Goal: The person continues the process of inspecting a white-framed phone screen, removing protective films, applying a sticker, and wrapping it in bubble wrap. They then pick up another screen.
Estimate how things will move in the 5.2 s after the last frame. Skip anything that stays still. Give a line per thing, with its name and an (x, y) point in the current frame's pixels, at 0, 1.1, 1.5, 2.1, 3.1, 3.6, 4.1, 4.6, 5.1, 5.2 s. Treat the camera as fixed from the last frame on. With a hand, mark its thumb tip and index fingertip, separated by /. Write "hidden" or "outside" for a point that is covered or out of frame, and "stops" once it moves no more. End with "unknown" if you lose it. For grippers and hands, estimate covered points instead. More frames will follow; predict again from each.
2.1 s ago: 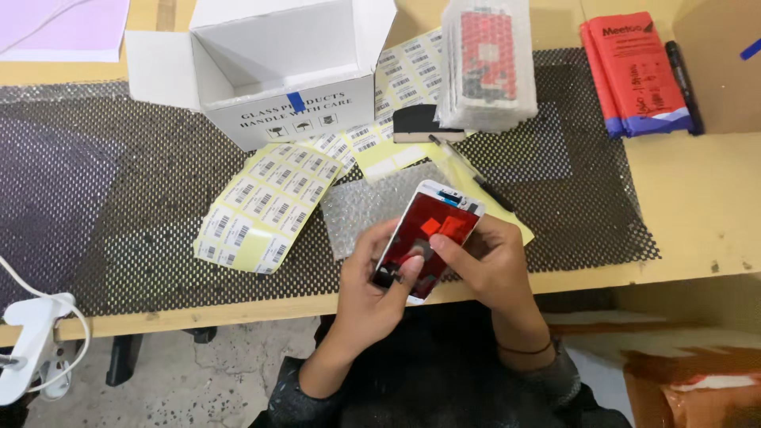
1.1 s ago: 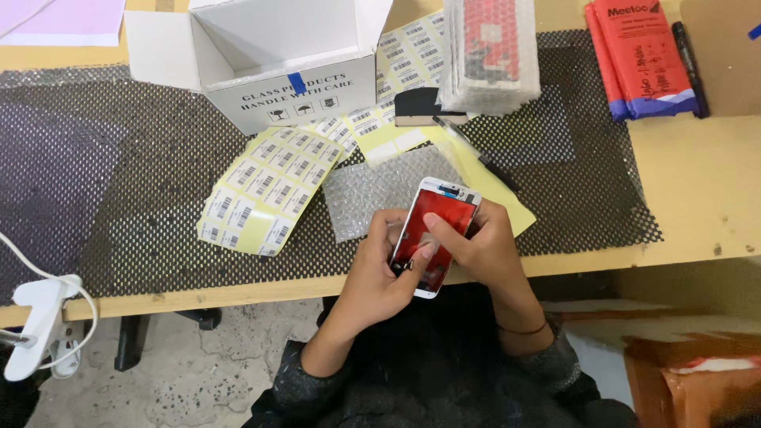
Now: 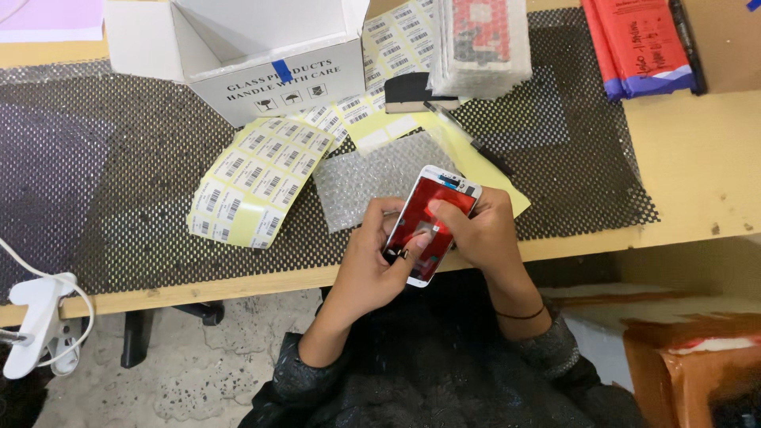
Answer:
white-framed phone screen with red backing: (432, 226) (425, 200) (416, 183) (415, 180) (418, 217) (411, 210) (406, 205) (404, 212) (405, 221) (406, 222)
left hand: (425, 241)/(411, 213) (393, 239)/(397, 188) (397, 230)/(382, 178) (401, 228)/(378, 173) (395, 257)/(396, 248) (389, 246)/(396, 234) (384, 240)/(402, 228) (409, 246)/(397, 225) (394, 244)/(401, 248) (393, 245)/(402, 248)
right hand: (437, 206)/(442, 217) (448, 200)/(438, 178) (437, 205)/(420, 178) (434, 202)/(420, 178) (459, 240)/(431, 222) (425, 230)/(426, 214) (418, 216)/(422, 215) (425, 217)/(420, 220) (434, 235)/(423, 240) (433, 235)/(423, 240)

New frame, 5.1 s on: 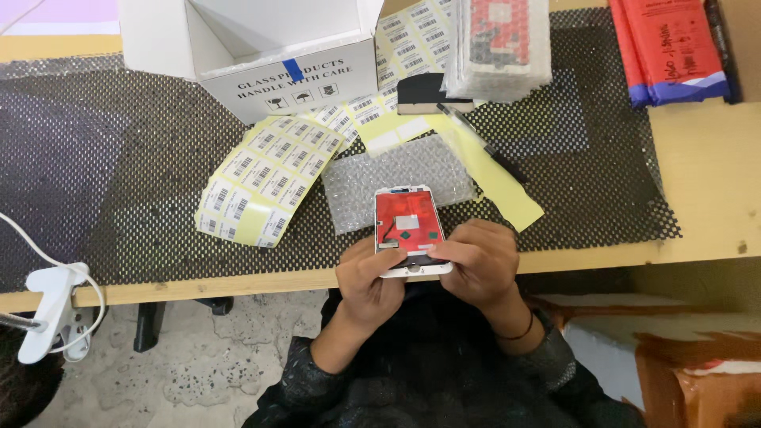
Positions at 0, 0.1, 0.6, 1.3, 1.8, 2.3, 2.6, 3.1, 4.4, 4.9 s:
white-framed phone screen with red backing: (410, 229) (411, 231) (419, 249) (430, 251) (423, 232) (405, 234) (406, 227) (409, 216) (426, 209) (430, 180)
left hand: (398, 253)/(405, 257) (397, 253)/(405, 256) (392, 247)/(310, 225) (394, 247)/(388, 251) (381, 245)/(378, 241) (339, 232)/(341, 194) (312, 234)/(350, 195) (304, 236)/(352, 209) (429, 289)/(419, 270) (412, 240)/(393, 226)
right hand: (439, 246)/(427, 250) (438, 246)/(427, 250) (472, 271)/(473, 268) (451, 246)/(470, 232) (453, 224)/(460, 214) (465, 227)/(472, 213) (491, 225)/(466, 205) (492, 221)/(462, 198) (467, 221)/(477, 199) (462, 223)/(473, 192)

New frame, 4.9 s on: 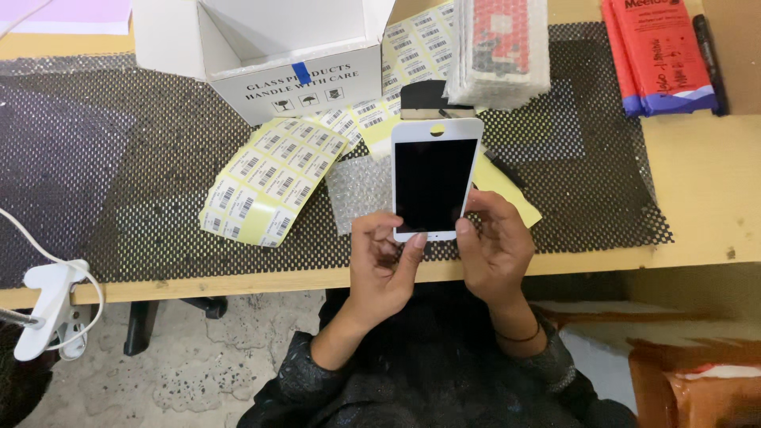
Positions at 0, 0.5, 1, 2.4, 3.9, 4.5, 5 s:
white-framed phone screen with red backing: (433, 181) (429, 177) (435, 219) (399, 206) outside (587, 85) (669, 84)
clear bubble wrap sleeve: (363, 193) (363, 193) (363, 193) (363, 193) (422, 174) (431, 171) (434, 154)
left hand: (414, 240)/(396, 225) (414, 238)/(389, 191) (348, 242)/(348, 182) (379, 217)/(378, 185) (451, 218)/(420, 122) (442, 221)/(427, 140) (451, 187)/(432, 127)
right hand: (463, 223)/(475, 193) (456, 227)/(470, 194) (477, 216)/(491, 157) (417, 237)/(428, 201) (536, 21)/(536, 1) (583, 101)/(568, 53) (695, 81)/(601, 56)

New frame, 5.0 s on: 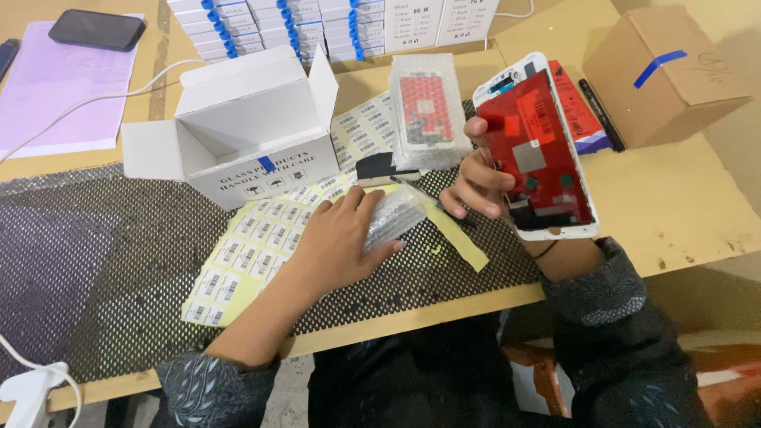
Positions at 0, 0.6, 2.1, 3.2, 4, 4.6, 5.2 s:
white-framed phone screen with red backing: (535, 149) (455, 102) (419, 164) (391, 168) (364, 184) (362, 184) (234, 80)
clear bubble wrap sleeve: (386, 218) (358, 187) (350, 193) (356, 185) (362, 184) (364, 182) (236, 77)
left hand: (405, 243)/(382, 195) (397, 214)/(347, 150) (400, 215)/(352, 142) (401, 210)/(357, 141) (363, 196)/(381, 150) (408, 222)/(366, 141) (200, 119)/(190, 106)
right hand: (556, 144)/(481, 136) (464, 123)/(478, 94) (441, 167)/(435, 144) (442, 138)/(440, 125) (411, 171)/(410, 158) (406, 185)/(406, 175) (438, 173)/(437, 119)

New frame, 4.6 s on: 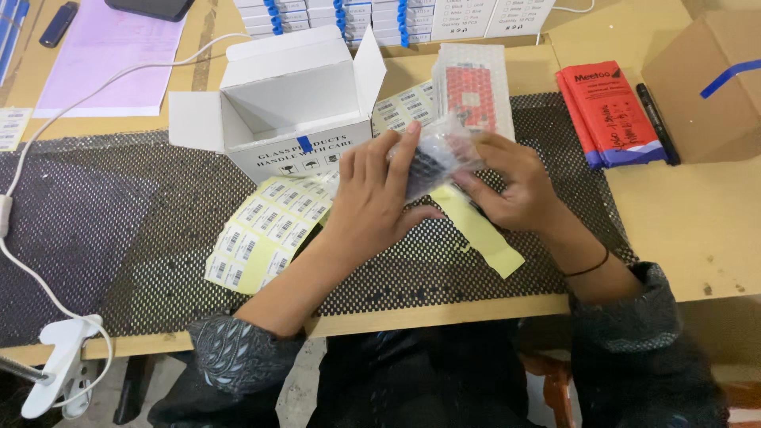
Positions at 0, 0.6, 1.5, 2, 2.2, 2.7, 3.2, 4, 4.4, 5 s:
white-framed phone screen with red backing: (404, 170) (294, 49) hidden hidden hidden hidden hidden hidden hidden hidden
clear bubble wrap sleeve: (407, 168) (297, 46) (293, 108) (292, 129) stops
white-framed phone screen with red backing: (471, 97) (471, 97) (471, 97) (474, 98) (492, 96) (477, 117) (413, 181) (412, 205) (424, 187) (409, 176)
clear bubble wrap sleeve: (472, 90) (472, 90) (472, 90) (476, 93) (493, 89) (488, 97) (424, 168) (414, 191) (428, 170) (425, 163)
left hand: (446, 214)/(415, 126) (255, 87)/(250, 72) (344, 132)/(333, 111) (396, 185)/(394, 175) (397, 185)/(393, 175) (409, 173)/(407, 144) (391, 160)/(396, 138) (323, 125)/(343, 146) (370, 166)/(356, 183) (435, 218)/(398, 122)
right hand: (450, 175)/(451, 165) (486, 165)/(492, 109) (520, 97)/(518, 86) (488, 110)/(492, 99) (516, 103)/(514, 92) (497, 144)/(506, 95) (439, 212)/(424, 167) (425, 185)/(425, 175) (441, 167)/(433, 141) (432, 203)/(417, 157)

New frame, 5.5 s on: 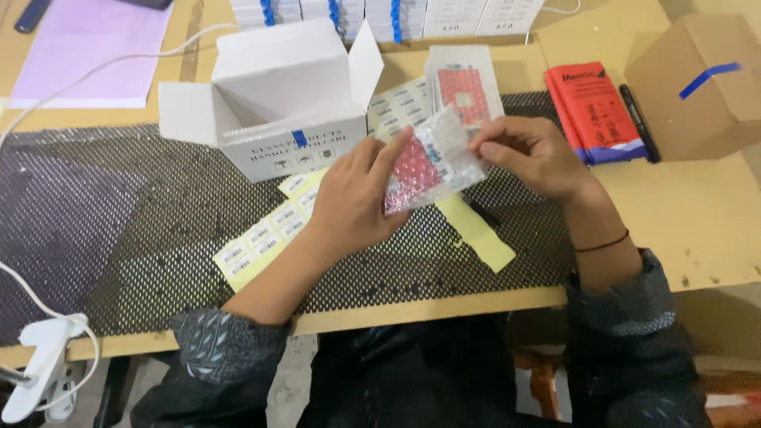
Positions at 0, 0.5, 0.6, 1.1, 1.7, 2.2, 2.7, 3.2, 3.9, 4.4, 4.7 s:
white-framed phone screen with red backing: (407, 174) (408, 176) (406, 179) (406, 174) (418, 177) (443, 141) (535, 136) (474, 195) (434, 168) (435, 148) (442, 140)
clear bubble wrap sleeve: (422, 165) (420, 168) (418, 172) (423, 167) (430, 175) (409, 151) (416, 175) (374, 192) stops
left hand: (406, 205)/(407, 129) (422, 203)/(414, 140) (421, 205)/(418, 145) (414, 194)/(408, 136) (424, 201)/(418, 137) (378, 182)/(387, 121) (423, 230)/(394, 167) (448, 251)/(458, 195) (408, 235)/(360, 191) (530, 426)/(554, 418) (440, 305)/(438, 278)
right hand: (480, 149)/(468, 146) (452, 171)/(461, 147) (456, 170)/(461, 148) (472, 150)/(461, 150) (451, 183)/(451, 175) (497, 120)/(491, 134) (592, 81)/(567, 92) (495, 136)/(483, 158) (434, 223)/(436, 225) (435, 201)/(430, 201) (438, 194)/(434, 195)

